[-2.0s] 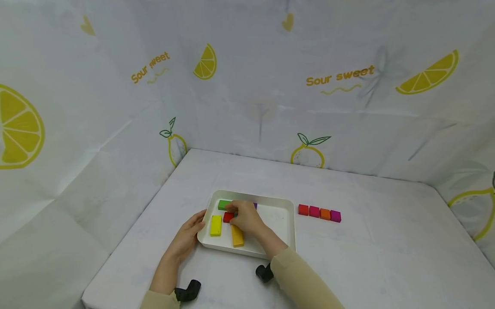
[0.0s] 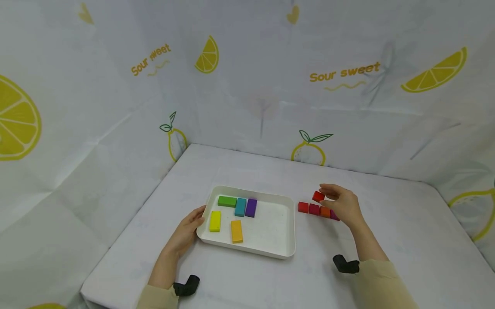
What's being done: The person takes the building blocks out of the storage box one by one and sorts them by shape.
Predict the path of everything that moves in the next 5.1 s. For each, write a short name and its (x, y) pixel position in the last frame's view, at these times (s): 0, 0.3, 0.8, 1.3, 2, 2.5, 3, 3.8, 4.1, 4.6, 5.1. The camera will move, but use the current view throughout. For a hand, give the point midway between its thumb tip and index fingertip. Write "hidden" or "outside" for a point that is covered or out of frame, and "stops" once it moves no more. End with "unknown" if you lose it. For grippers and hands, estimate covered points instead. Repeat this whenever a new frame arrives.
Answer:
red cube block: (319, 197) (338, 203) (350, 215) stops
right hand: (328, 193) (347, 200) (358, 214) (357, 215) (354, 211) (337, 203) (310, 200) (256, 215) (245, 224) (240, 227) (241, 231)

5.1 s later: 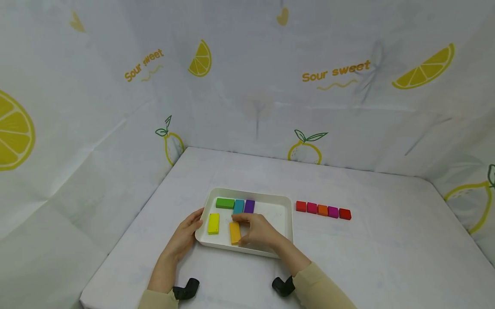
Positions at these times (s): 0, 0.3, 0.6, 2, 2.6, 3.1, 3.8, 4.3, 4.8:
orange rectangular block: (235, 233) (234, 233) (234, 233) (263, 209) (292, 204) (305, 206) (302, 221) stops
right hand: (239, 232) (239, 233) (239, 233) (268, 209) (299, 202) (313, 205) (308, 220) stops

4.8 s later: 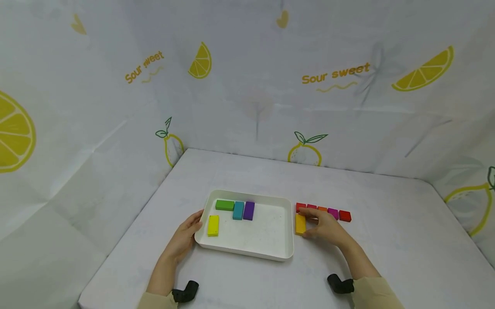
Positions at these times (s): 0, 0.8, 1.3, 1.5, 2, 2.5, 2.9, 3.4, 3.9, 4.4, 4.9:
yellow rectangular block: (213, 226) (213, 226) (213, 226) (213, 226) (213, 226) (213, 226) (213, 226) (214, 225) (213, 226) (214, 223) (224, 213)
right hand: (305, 224) (304, 218) (287, 216) (272, 218) (241, 221) (223, 222) (218, 223) (217, 224) (218, 225) (219, 222) (228, 214)

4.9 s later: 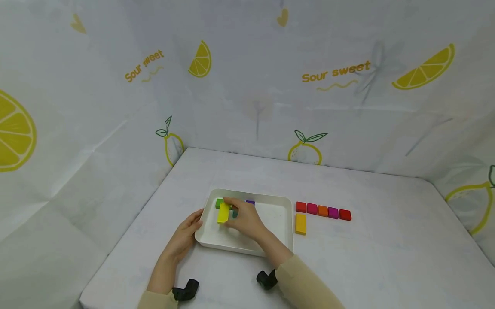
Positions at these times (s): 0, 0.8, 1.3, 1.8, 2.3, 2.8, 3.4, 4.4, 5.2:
yellow rectangular block: (224, 212) (260, 200) (289, 200) (311, 209) (314, 222) (312, 225) stops
right hand: (228, 212) (266, 200) (296, 200) (317, 207) (319, 220) (316, 225) (317, 220) (273, 202) (256, 207)

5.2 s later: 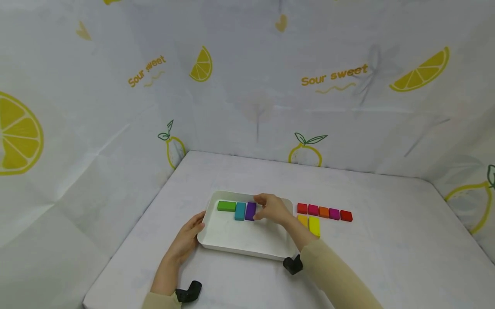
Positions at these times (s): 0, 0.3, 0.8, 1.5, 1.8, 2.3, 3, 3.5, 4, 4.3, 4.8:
purple rectangular block: (251, 211) (251, 211) (250, 211) (250, 211) (251, 211) (263, 205) (306, 206) (326, 218) (328, 225) stops
right hand: (258, 208) (257, 209) (256, 210) (256, 210) (257, 210) (270, 205) (314, 206) (334, 216) (336, 226) stops

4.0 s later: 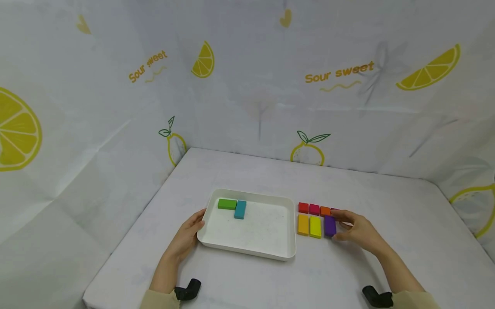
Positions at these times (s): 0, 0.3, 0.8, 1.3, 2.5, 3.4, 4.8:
right hand: (337, 227) (336, 229) (335, 230) (335, 231) (258, 199) (246, 206) (247, 208)

